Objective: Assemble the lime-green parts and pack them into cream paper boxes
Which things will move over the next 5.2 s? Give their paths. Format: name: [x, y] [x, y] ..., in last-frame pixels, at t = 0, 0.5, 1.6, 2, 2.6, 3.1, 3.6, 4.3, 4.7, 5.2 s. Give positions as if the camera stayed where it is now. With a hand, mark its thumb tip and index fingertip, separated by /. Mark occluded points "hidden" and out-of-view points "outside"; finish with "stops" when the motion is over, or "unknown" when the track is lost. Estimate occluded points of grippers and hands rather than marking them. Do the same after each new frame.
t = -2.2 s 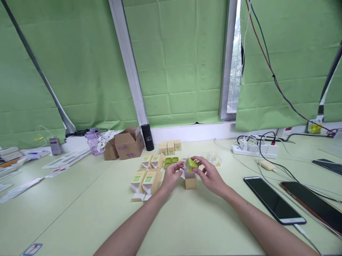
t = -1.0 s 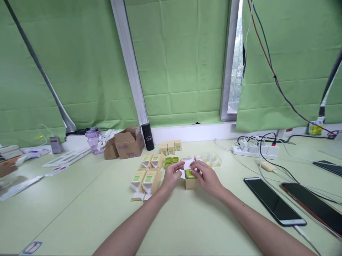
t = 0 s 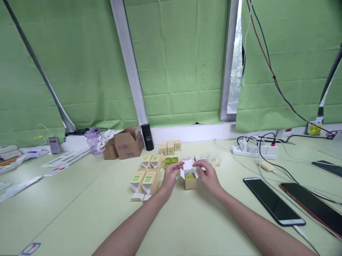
left hand: [181, 171]/[185, 163] [185, 172]/[185, 164] [191, 173]/[184, 165] [191, 173]/[184, 165] [191, 172]/[184, 165] [190, 173]/[186, 169] [190, 173]/[186, 170] [189, 171]/[188, 170] [189, 173]/[188, 170] [189, 176]/[188, 170]
right hand: [197, 166]/[193, 168] [197, 166]/[197, 162] [197, 170]/[197, 163] [192, 172]/[194, 165] [192, 173]/[193, 166] [192, 173]/[192, 166] [193, 172]/[192, 167] [192, 176]/[193, 176] [193, 171]/[194, 169] [193, 175]/[193, 168]

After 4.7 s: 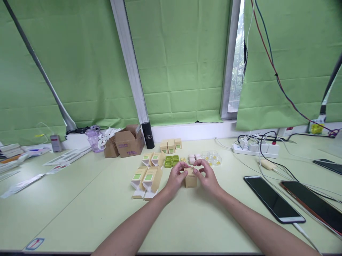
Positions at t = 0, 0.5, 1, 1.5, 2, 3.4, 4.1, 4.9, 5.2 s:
cream paper box: [191, 179] [191, 179] [190, 177] [189, 177] [190, 173] [184, 150] [182, 150] hidden hidden
left hand: [190, 171]/[188, 168] [190, 174]/[189, 168] [188, 170]/[187, 166] [184, 168]/[184, 164] [180, 166]/[182, 163] [183, 154]/[186, 149] [181, 152]/[183, 144] [187, 155]/[184, 147] [187, 155]/[183, 146]
right hand: [194, 169]/[194, 167] [194, 173]/[193, 166] [197, 176]/[193, 161] [194, 183]/[190, 160] [198, 173]/[196, 160] [199, 172]/[198, 164] stops

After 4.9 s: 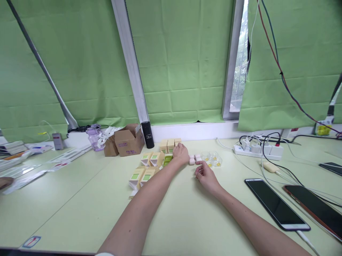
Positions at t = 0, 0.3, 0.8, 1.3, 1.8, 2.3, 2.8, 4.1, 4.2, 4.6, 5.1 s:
lime-green plastic shell: [175, 164] [175, 164] [175, 164] [175, 164] [175, 164] [175, 167] [180, 171] [188, 167] stops
left hand: [187, 156]/[183, 147] [186, 155]/[183, 146] [187, 156]/[183, 145] [177, 170]/[176, 173] [172, 171]/[173, 168] [169, 174]/[173, 172] [171, 177]/[177, 174] [181, 173]/[185, 165] [182, 173]/[185, 165] [182, 172]/[185, 163] [183, 169]/[184, 163]
right hand: [197, 173]/[195, 165] [196, 174]/[195, 165] [197, 173]/[195, 165] [195, 175]/[191, 169] [194, 182]/[189, 180] [193, 183]/[187, 180] [192, 181]/[187, 171] [192, 173]/[193, 161] stops

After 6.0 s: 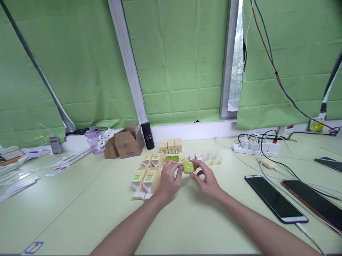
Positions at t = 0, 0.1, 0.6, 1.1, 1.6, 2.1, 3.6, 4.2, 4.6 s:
lime-green plastic shell: [188, 168] [189, 167] [191, 167] [190, 170] [182, 163] [178, 160] [184, 165] stops
left hand: [182, 167]/[184, 169] [182, 168]/[185, 169] [185, 171]/[185, 171] [186, 175]/[191, 163] [182, 168]/[180, 158] [181, 166]/[176, 155] [185, 171]/[183, 160] stops
right hand: [192, 173]/[190, 162] [192, 172]/[190, 163] [194, 170]/[192, 165] [192, 170]/[190, 167] [194, 172]/[189, 170] [191, 170]/[185, 167] [198, 161]/[196, 166] [196, 164]/[195, 161] [193, 168]/[193, 165]

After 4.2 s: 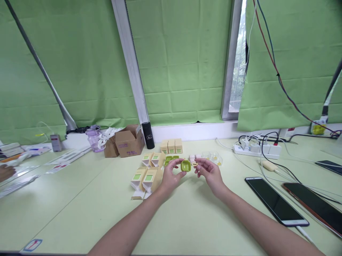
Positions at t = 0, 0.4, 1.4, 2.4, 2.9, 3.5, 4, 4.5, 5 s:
lime-green plastic shell: [185, 166] [186, 167] [189, 171] [189, 172] [189, 170] stops
small gold metal piece: [194, 164] [194, 167] [192, 171] [190, 170] [190, 170] [187, 167] stops
left hand: [185, 172]/[184, 160] [186, 173]/[185, 161] [190, 178]/[191, 165] [189, 178]/[192, 166] [188, 175]/[189, 163] [186, 168]/[187, 169] [186, 169]/[186, 172] stops
right hand: [196, 165]/[195, 161] [194, 168]/[193, 166] [196, 170]/[192, 170] [195, 171]/[191, 173] [194, 175]/[190, 163] stops

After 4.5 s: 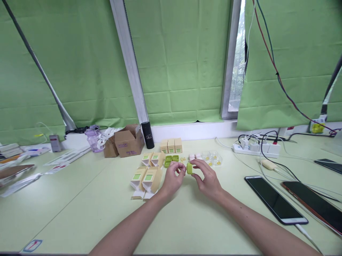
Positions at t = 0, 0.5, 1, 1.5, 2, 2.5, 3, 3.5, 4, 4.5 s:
left hand: [185, 168]/[186, 171] [184, 167]/[184, 171] [179, 163]/[179, 169] [188, 173]/[187, 161] [188, 173]/[188, 162] [188, 172]/[188, 163] [188, 173]/[188, 163] [188, 173]/[188, 162] [185, 174]/[187, 161] [186, 174]/[193, 167]
right hand: [195, 173]/[190, 163] [195, 172]/[190, 162] [196, 172]/[192, 161] [196, 172]/[191, 161] [195, 173]/[188, 168] [195, 172]/[187, 168] [195, 173]/[187, 170] [195, 172]/[188, 169] [197, 164]/[196, 169] [194, 166]/[193, 172]

